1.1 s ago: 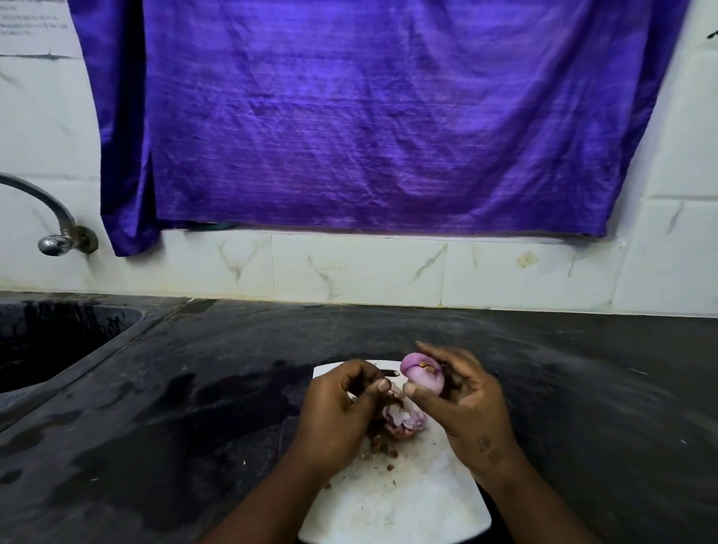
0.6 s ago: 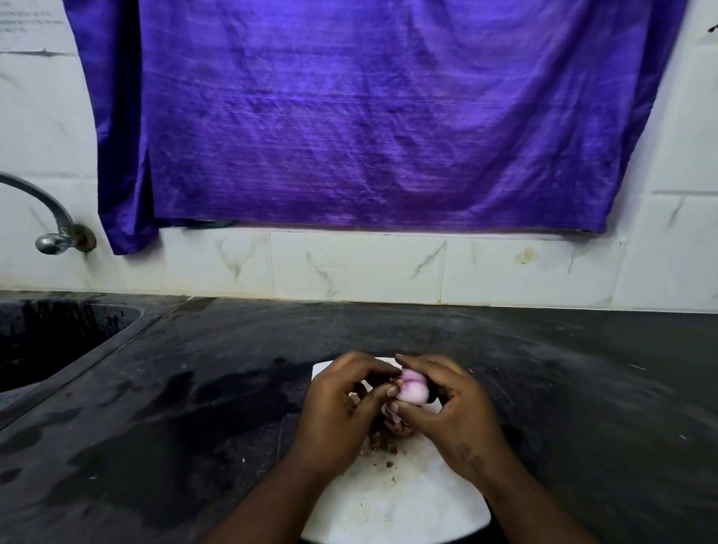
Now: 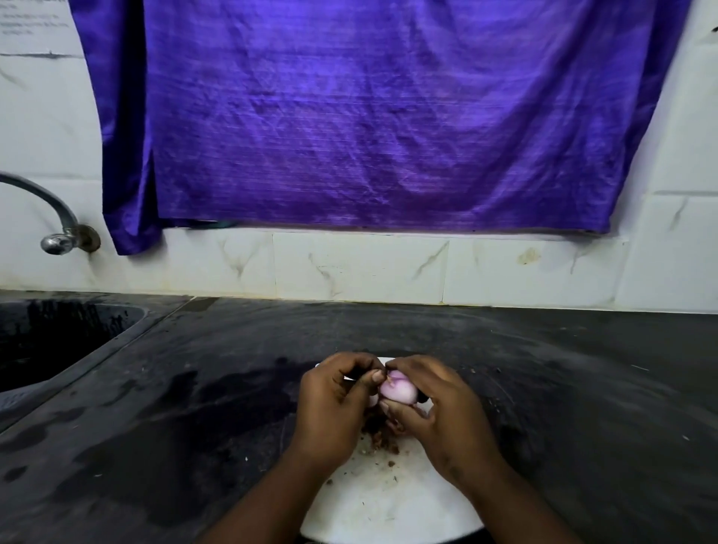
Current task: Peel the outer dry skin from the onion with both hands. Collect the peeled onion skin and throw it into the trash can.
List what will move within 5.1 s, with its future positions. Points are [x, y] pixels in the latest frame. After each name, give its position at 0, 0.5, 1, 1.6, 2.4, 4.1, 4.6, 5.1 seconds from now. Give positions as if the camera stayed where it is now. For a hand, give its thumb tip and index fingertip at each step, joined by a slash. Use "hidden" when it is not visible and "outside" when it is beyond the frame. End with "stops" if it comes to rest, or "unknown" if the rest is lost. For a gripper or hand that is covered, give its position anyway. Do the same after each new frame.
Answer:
purple onion: [398, 387] [432, 372] [418, 353] [418, 361] [405, 377] outside outside outside
pile of onion skins: [383, 428] [383, 428] [383, 428] [385, 441] hidden outside outside outside
left hand: [372, 372]/[383, 371] [389, 380]/[369, 400] [327, 332]/[338, 341] [359, 359]/[377, 367] [418, 451]/[409, 414] unknown
right hand: [383, 402]/[383, 368] [416, 382]/[423, 358] [409, 342]/[404, 351] [413, 349]/[409, 346] [406, 358]/[389, 367] outside unknown

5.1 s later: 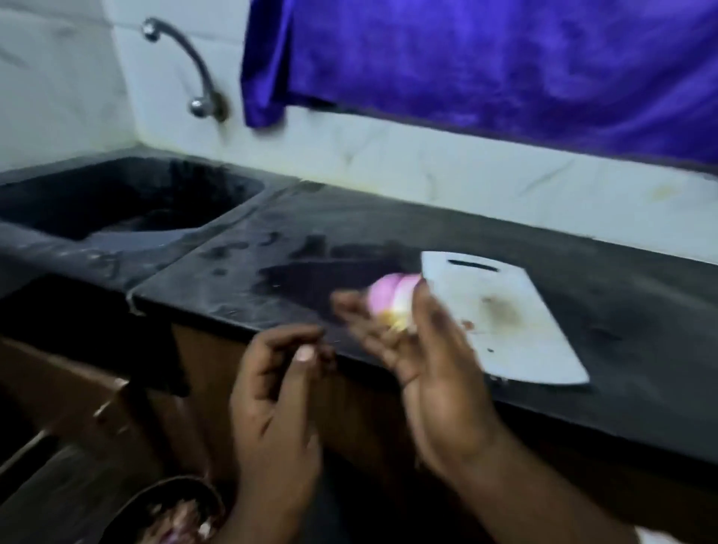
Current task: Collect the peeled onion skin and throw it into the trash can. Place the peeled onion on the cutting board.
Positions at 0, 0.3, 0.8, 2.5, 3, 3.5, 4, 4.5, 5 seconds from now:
purple onion: [395, 301] [543, 252] [496, 278] hidden hidden [153, 476] [184, 391] [491, 285] [488, 295]
left hand: [319, 338]/[331, 333] [464, 237]/[492, 265] [470, 228]/[462, 255] [263, 415]/[258, 391] [114, 517]/[146, 503] [135, 481]/[161, 474] [147, 424]/[164, 417] [460, 284]/[469, 272] [471, 289]/[473, 291]
right hand: [406, 280]/[372, 300] [557, 232]/[530, 240] [504, 259]/[476, 274] unknown

